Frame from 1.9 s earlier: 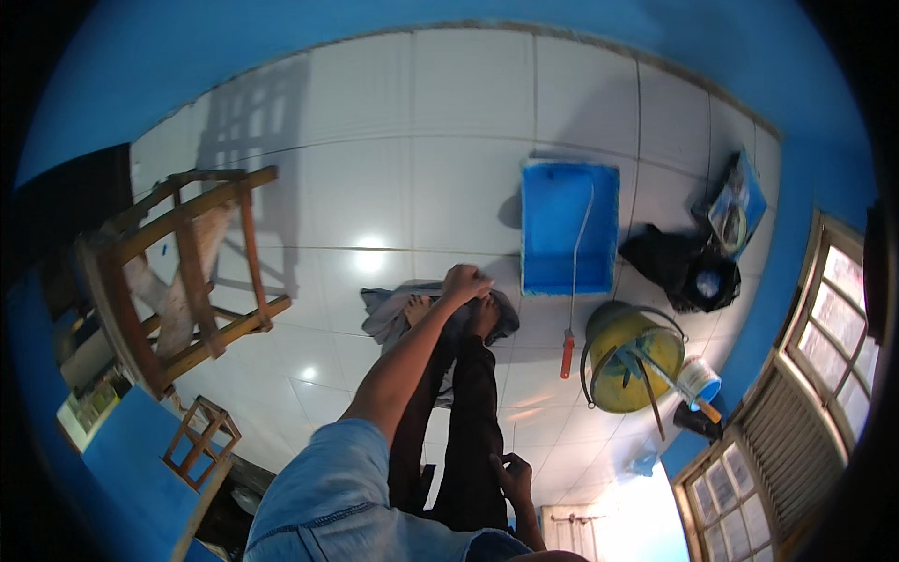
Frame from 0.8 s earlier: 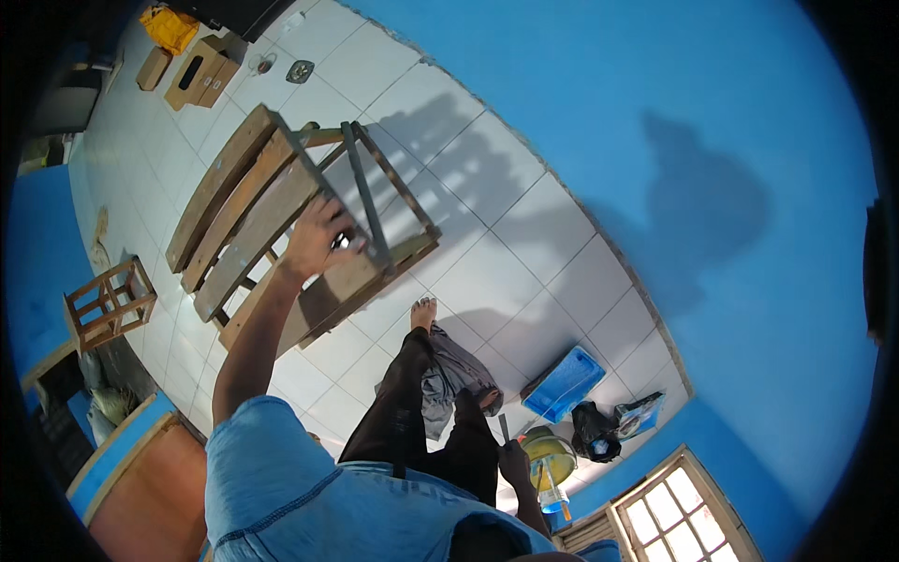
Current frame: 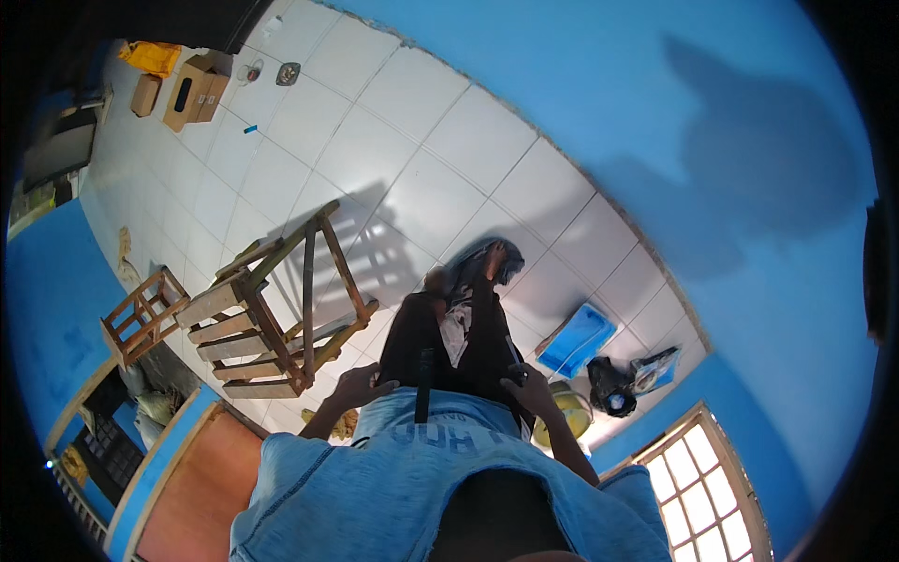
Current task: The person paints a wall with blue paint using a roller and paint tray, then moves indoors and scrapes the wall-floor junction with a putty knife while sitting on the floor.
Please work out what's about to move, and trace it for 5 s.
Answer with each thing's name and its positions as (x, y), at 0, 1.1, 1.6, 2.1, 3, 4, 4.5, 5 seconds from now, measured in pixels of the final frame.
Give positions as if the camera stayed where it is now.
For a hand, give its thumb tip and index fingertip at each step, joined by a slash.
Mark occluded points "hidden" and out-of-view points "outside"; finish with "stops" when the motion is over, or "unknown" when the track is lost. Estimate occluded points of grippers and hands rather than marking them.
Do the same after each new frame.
putty knife with wooden handle: (514, 365) (508, 166) (512, 158) (509, 160) (535, 178) (530, 163) (598, 217) (595, 199)
small square ashtray: (288, 73) (288, 73) (271, 73) (249, 125) (263, 165) stops
left hand: (385, 380)/(370, 374) (278, 96)/(282, 101) (269, 85)/(275, 84) (248, 135)/(248, 130) (248, 119)/(246, 117) (374, 171)/(383, 154) stops
right hand: (502, 380)/(510, 371) (506, 176)/(510, 175) (507, 166)/(514, 165) (506, 164)/(514, 165) (536, 186)/(537, 179) (538, 173)/(539, 166) (595, 215)/(601, 217) (589, 191)/(594, 197)

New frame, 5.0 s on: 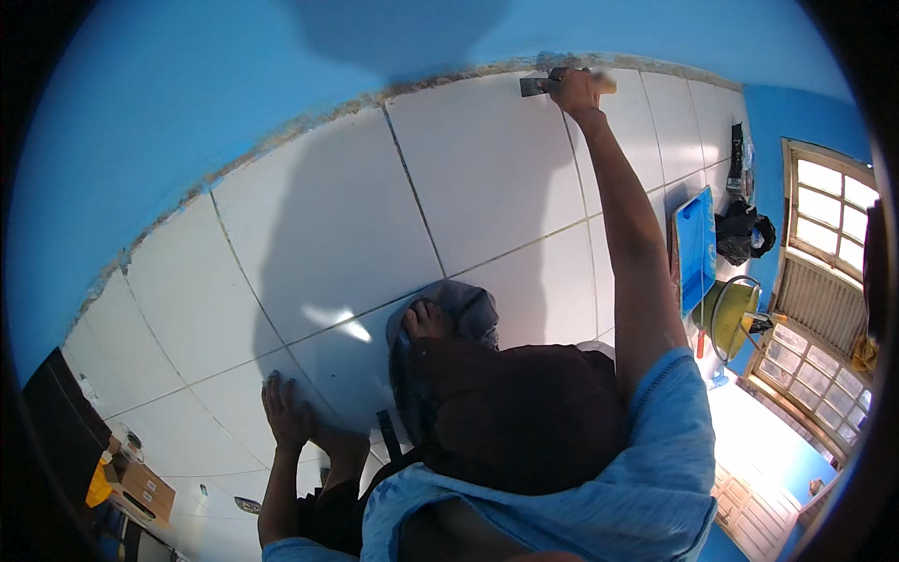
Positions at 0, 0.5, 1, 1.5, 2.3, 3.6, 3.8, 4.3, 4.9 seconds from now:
putty knife with wooden handle: (553, 86) (548, 90) (543, 91) (555, 137) (623, 96) (559, 82) (539, 80) (433, 101) (422, 98)
right hand: (536, 86)/(549, 86) (536, 92)/(544, 86) (533, 93)/(545, 91) (547, 137)/(557, 135) (616, 92)/(626, 94) (547, 82)/(559, 72) (519, 85)/(531, 76) (424, 101)/(440, 89) (409, 103)/(421, 91)

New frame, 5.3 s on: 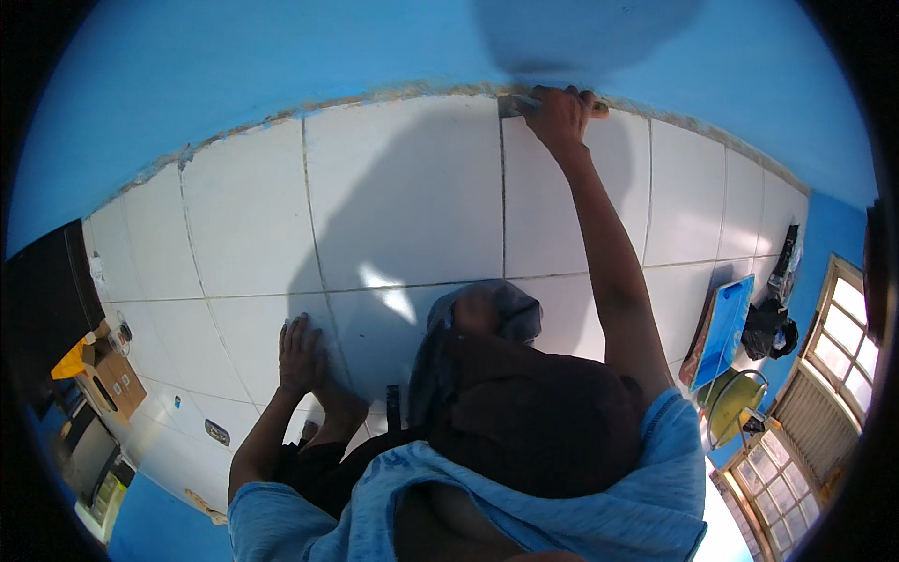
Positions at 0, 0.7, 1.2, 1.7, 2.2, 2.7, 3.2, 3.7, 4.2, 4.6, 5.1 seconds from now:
putty knife with wooden handle: (531, 104) (532, 110) (529, 110) (530, 108) (521, 151) (500, 146) (504, 130) (500, 118) (500, 109) (497, 113) (509, 101)
right hand: (519, 105)/(531, 95) (520, 109)/(532, 98) (517, 109)/(529, 101) (518, 108)/(531, 98) (512, 154)/(518, 121) (512, 180)/(507, 145) (512, 152)/(510, 144) (510, 145)/(507, 137) (510, 134)/(509, 131) (507, 131)/(506, 124) (525, 120)/(524, 116)

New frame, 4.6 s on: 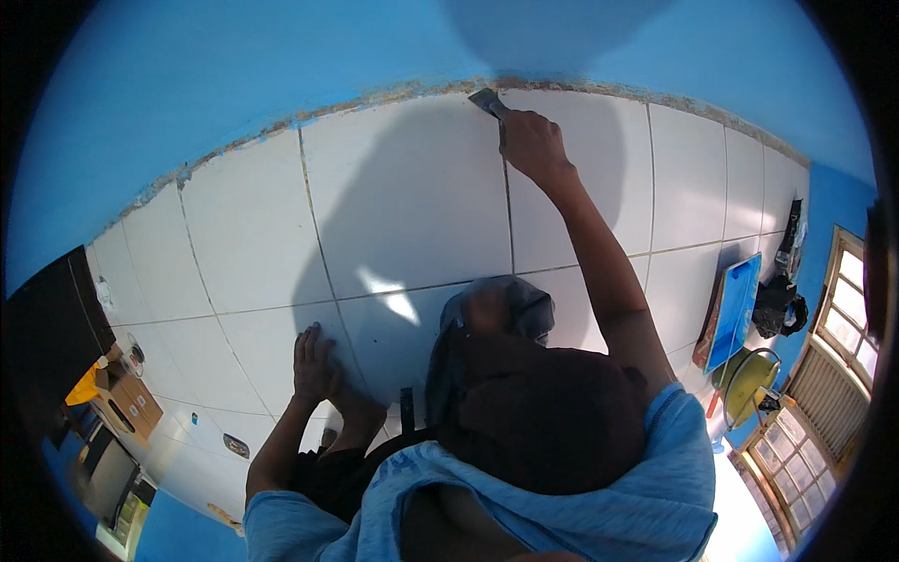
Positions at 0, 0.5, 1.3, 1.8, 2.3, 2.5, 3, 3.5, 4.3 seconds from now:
putty knife with wooden handle: (496, 108) (508, 95) (623, 99) (604, 95) (610, 96) (522, 91) (485, 96) (496, 94) (505, 109)
right hand: (508, 127)/(506, 119) (525, 114)/(524, 110) (605, 94)/(630, 101) (588, 92)/(618, 98) (586, 90)/(616, 99) (507, 93)/(543, 93) (473, 101)/(513, 92) (471, 96)/(511, 89) (482, 116)/(519, 101)

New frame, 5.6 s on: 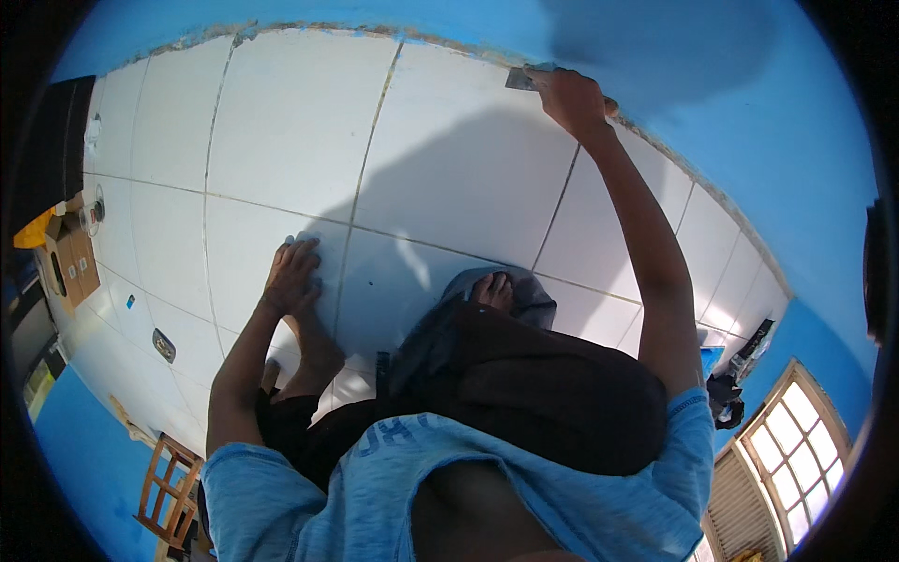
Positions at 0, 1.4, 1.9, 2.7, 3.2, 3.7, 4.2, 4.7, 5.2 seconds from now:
putty knife with wooden handle: (535, 83) (535, 80) (538, 69) (529, 62) (525, 61) (536, 71) (526, 63) (523, 69) (520, 70)
right hand: (551, 88)/(540, 79) (547, 83)/(531, 72) (544, 71)/(533, 58) (540, 68)/(535, 62) (538, 67)/(529, 56) (543, 69)/(540, 61) (531, 66)/(531, 59) (524, 78)/(526, 59) (519, 76)/(524, 63)

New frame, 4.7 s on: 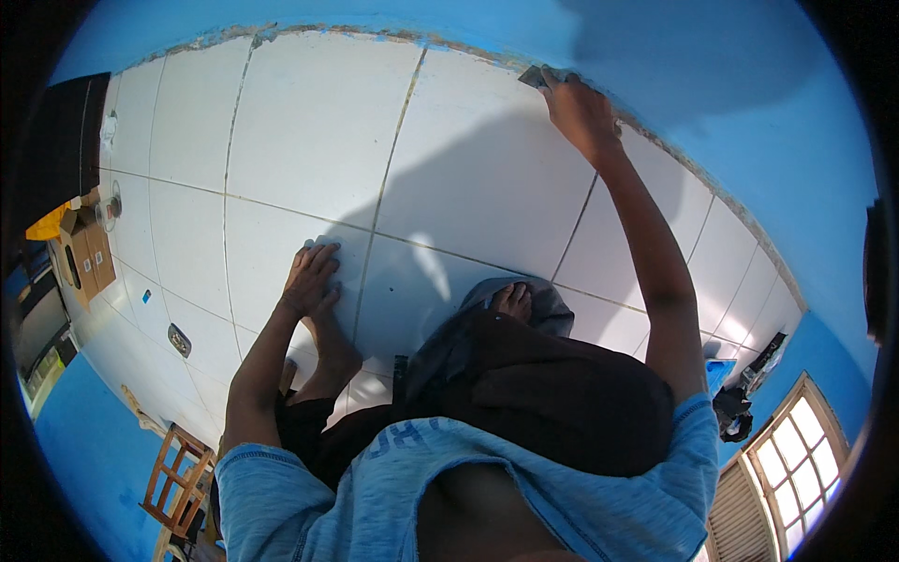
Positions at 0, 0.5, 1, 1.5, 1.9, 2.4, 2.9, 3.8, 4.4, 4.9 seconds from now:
putty knife with wooden handle: (544, 83) (541, 83) (541, 80) (535, 79) (516, 76) (502, 69) (501, 64) (495, 63) (511, 61) (501, 61)
right hand: (545, 92)/(547, 73) (540, 90)/(545, 76) (541, 89)/(547, 73) (536, 90)/(540, 75) (519, 83)/(519, 69) (508, 77)/(511, 64) (501, 68)/(505, 55) (499, 67)/(498, 52) (514, 67)/(514, 50) (493, 64)/(499, 50)

